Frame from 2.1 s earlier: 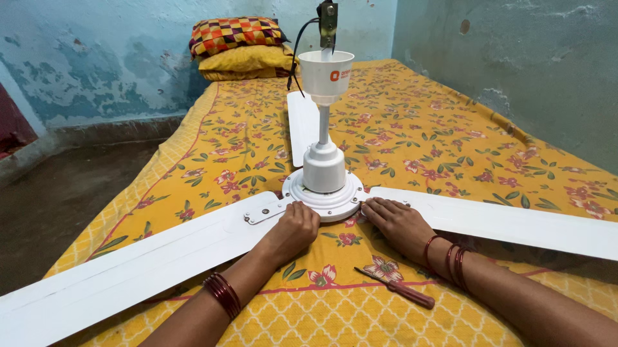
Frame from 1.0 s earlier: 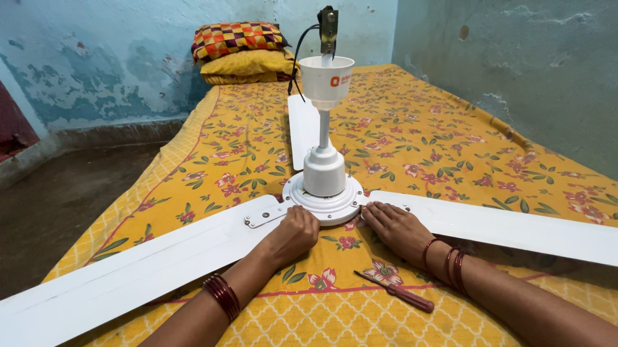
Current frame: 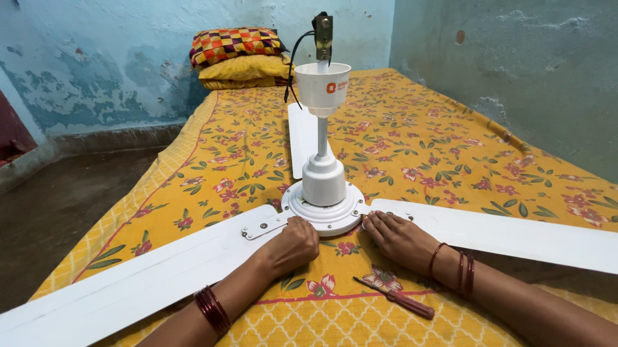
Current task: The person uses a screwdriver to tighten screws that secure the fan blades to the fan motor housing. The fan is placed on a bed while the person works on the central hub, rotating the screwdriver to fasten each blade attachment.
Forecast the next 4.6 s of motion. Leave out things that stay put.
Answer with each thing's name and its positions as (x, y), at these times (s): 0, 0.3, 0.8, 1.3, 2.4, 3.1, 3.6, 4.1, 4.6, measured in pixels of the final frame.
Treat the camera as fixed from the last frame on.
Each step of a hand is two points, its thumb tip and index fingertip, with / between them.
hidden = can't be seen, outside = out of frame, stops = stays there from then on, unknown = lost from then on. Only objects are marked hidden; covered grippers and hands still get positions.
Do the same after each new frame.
red-handled screwdriver: (395, 297) (395, 297) (395, 297) (395, 297) (395, 297) (395, 297) (392, 293) (375, 242) (385, 232)
left hand: (303, 234)/(299, 227) (302, 240)/(296, 238) (320, 258)/(320, 252) (332, 247)/(327, 210) (332, 159)/(332, 157) (334, 173)/(325, 155) (332, 173)/(325, 153) (333, 174)/(324, 153) (336, 201)/(322, 155)
right hand: (383, 239)/(369, 217) (384, 241)/(369, 219) (385, 244)/(370, 220) (382, 247)/(370, 222) (373, 243)/(366, 230) (371, 241)/(368, 199) (374, 301)/(389, 281) (369, 244)/(371, 244) (373, 235)/(373, 229)

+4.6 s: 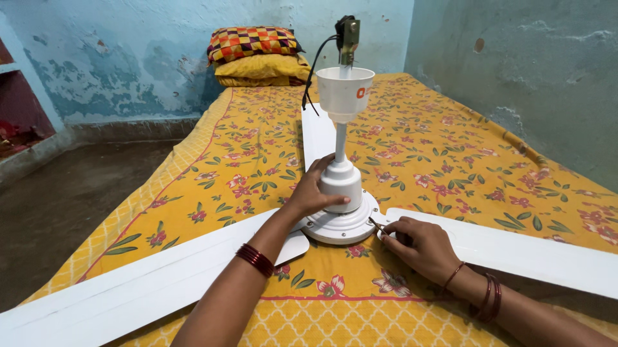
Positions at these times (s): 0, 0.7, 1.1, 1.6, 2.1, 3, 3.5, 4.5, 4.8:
red-handled screwdriver: (396, 236) (403, 216) (405, 219) (405, 213) (402, 203) (387, 189) (387, 190) (380, 192) (375, 191)
left hand: (349, 202)/(337, 154) (335, 225)/(325, 184) (337, 225)/(329, 191) (449, 305)/(449, 272) (475, 320)/(475, 296) (335, 150)/(306, 136) (357, 145)/(351, 145) (355, 148)/(353, 157) (354, 148)/(353, 155)
right hand: (386, 239)/(386, 232) (403, 212)/(395, 215) (411, 211)/(393, 215) (405, 216)/(401, 212) (403, 202)/(399, 202) (387, 179)/(388, 179) (386, 185)/(390, 162) (377, 189)/(381, 165) (369, 192)/(366, 165)

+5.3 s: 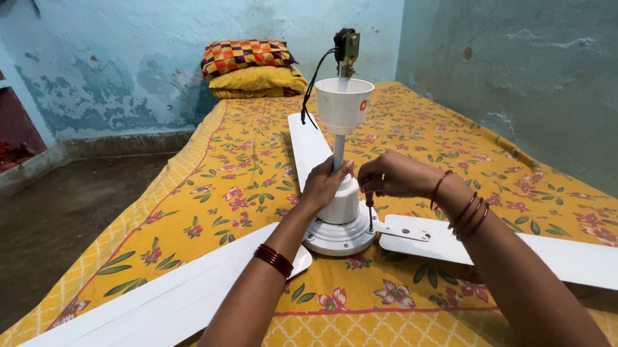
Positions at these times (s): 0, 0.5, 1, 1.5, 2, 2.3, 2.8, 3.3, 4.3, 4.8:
red-handled screwdriver: (369, 200) (372, 200) (372, 202) (372, 205) (376, 205) (379, 207) (380, 203) (377, 199) stops
left hand: (352, 162)/(349, 170) (349, 163)/(347, 168) (352, 164)/(348, 172) (356, 165)/(347, 174) (354, 166)/(346, 173) (345, 156)/(329, 151) (394, 190)/(386, 179) (387, 179)/(382, 179) (386, 180)/(377, 175) (383, 180)/(375, 180)
right hand: (367, 186)/(365, 188) (370, 177)/(361, 187) (370, 189)/(364, 190) (369, 187)/(367, 189) (371, 185)/(378, 189) (380, 191)/(375, 187) (379, 211)/(374, 209) (380, 219)/(376, 215) (375, 212)/(373, 213) (373, 214)/(373, 216)

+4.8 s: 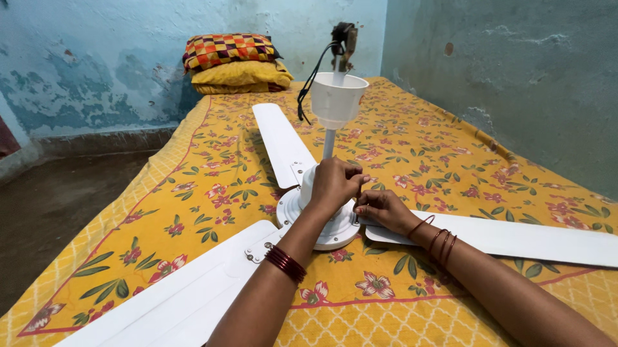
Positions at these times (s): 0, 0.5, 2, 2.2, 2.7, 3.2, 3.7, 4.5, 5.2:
left hand: (367, 176)/(359, 175) (368, 178)/(363, 177) (363, 184)/(368, 176) (361, 185)/(371, 176) (369, 177)/(366, 171) (364, 177)/(374, 160) (367, 178)/(359, 174) (369, 172)/(359, 159) (371, 174)/(366, 168)

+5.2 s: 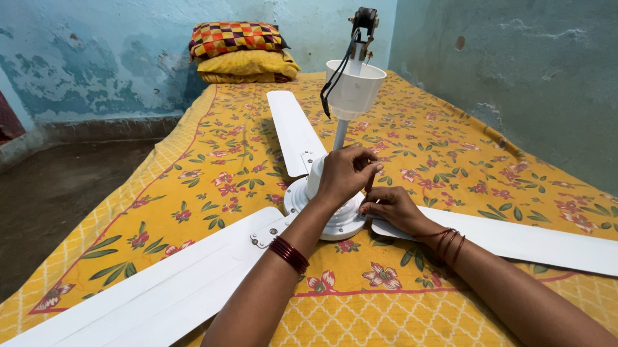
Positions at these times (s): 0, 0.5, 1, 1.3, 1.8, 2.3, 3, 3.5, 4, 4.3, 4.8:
left hand: (380, 166)/(375, 160) (381, 165)/(372, 160) (369, 164)/(380, 154) (377, 167)/(366, 144) (380, 169)/(367, 136) (382, 167)/(385, 144) (382, 169)/(370, 163) (386, 167)/(381, 160) (383, 168)/(375, 164) stops

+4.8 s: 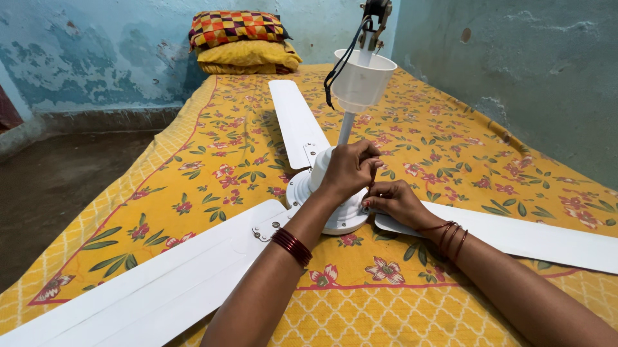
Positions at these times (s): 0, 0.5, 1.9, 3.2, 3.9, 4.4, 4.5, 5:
red-handled screwdriver: (372, 179) (373, 182) (393, 184) (376, 189) (373, 191) stops
left hand: (379, 159)/(378, 155) (382, 163)/(379, 155) (345, 138)/(340, 143) stops
right hand: (367, 202)/(365, 203) (368, 200)/(363, 193) (395, 192)/(397, 181) (376, 192)/(373, 192) (380, 188)/(379, 193) (383, 188)/(377, 194) (386, 189)/(380, 194) (386, 188)/(392, 190)

